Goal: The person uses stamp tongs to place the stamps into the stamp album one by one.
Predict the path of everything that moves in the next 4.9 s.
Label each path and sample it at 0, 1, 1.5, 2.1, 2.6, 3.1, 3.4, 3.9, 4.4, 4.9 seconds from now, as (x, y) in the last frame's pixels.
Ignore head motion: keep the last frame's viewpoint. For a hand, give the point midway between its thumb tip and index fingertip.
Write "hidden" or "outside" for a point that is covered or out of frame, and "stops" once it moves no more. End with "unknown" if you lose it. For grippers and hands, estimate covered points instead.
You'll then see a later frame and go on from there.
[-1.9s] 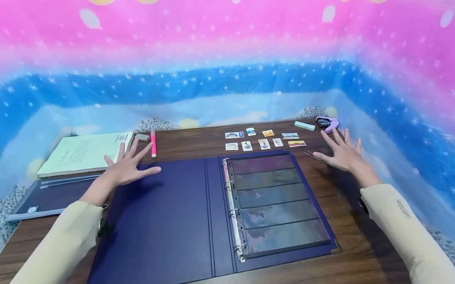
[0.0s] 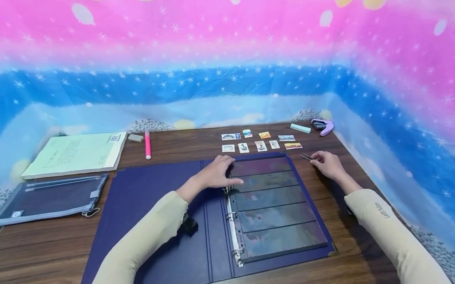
metal stamp tongs: (308, 158) (307, 149) (310, 143) (308, 145) (305, 146) (303, 148) (306, 142) (282, 141) (263, 151) (263, 157)
yellow and red wide stamp: (293, 145) (293, 145) (293, 145) (293, 145) (290, 146) (289, 147) (291, 142) (266, 140) (248, 155) (247, 159)
right hand: (303, 159) (303, 149) (306, 142) (303, 145) (298, 147) (298, 147) (301, 143) (279, 142) (259, 151) (259, 156)

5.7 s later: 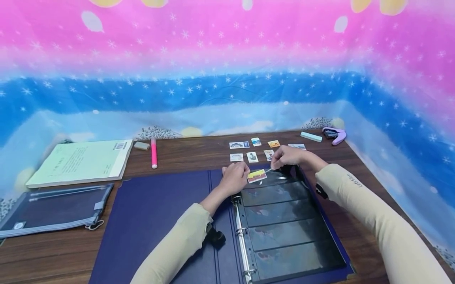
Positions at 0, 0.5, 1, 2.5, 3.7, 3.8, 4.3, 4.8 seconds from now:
metal stamp tongs: (270, 170) (269, 175) (268, 175) (267, 153) (262, 148) (263, 148) (277, 154) (279, 163)
white stamp with green figure: (252, 157) (252, 157) (252, 157) (252, 157) (252, 154) (253, 154) (266, 159) (270, 169)
right hand: (266, 166) (265, 170) (264, 171) (264, 153) (259, 148) (260, 148) (273, 152) (275, 160)

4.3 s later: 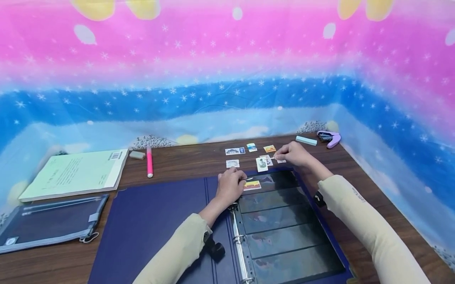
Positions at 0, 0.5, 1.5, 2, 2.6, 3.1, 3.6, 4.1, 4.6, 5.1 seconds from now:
metal stamp tongs: (273, 158) (275, 167) (275, 173) (275, 174) (281, 161) (288, 154) (278, 155) (274, 156) (271, 156) (272, 153)
white stamp with green figure: (262, 164) (265, 174) (267, 180) stops
right hand: (268, 156) (271, 164) (271, 169) (271, 170) (275, 159) (283, 153) (273, 155) (270, 155) stops

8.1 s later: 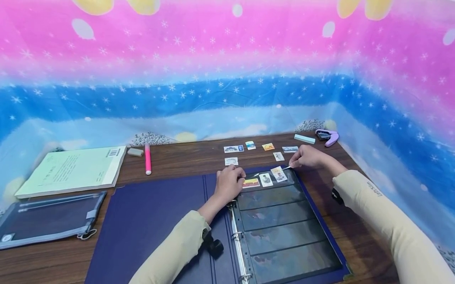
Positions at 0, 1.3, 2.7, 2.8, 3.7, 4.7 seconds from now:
metal stamp tongs: (287, 168) (287, 171) (247, 153) (246, 154) (243, 159) (244, 152)
left hand: (240, 176) (239, 176) (246, 193) stops
right hand: (283, 164) (281, 166) (244, 152) (243, 153) (239, 158) (242, 151)

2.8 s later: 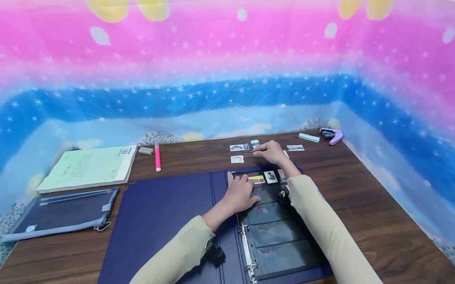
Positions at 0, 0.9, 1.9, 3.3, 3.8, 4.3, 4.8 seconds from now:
metal stamp tongs: (251, 152) (248, 158) (249, 150) (269, 185) (270, 189) (268, 187) (266, 167)
white stamp with gray picture: (237, 159) (237, 159) (236, 154) (260, 193) (260, 196) stops
right hand: (248, 151) (245, 156) (247, 149) (266, 180) (265, 184) (265, 182) (264, 164)

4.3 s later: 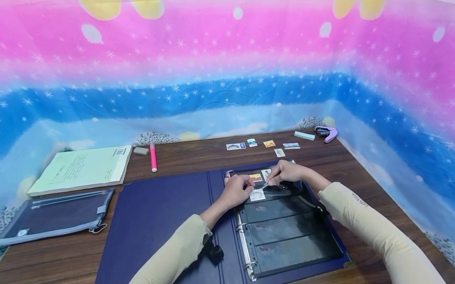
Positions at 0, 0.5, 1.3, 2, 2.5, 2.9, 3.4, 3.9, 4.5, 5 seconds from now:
metal stamp tongs: (265, 185) (263, 165) (252, 143) (247, 145) (246, 142) (258, 145) (286, 170) (292, 178) stops
white and blue wide stamp: (236, 146) (236, 146) (236, 146) (233, 148) (232, 147) (243, 151) (270, 177) (278, 187) stops
right hand: (262, 181) (261, 163) (248, 141) (244, 142) (243, 140) (256, 143) (281, 166) (287, 174) stops

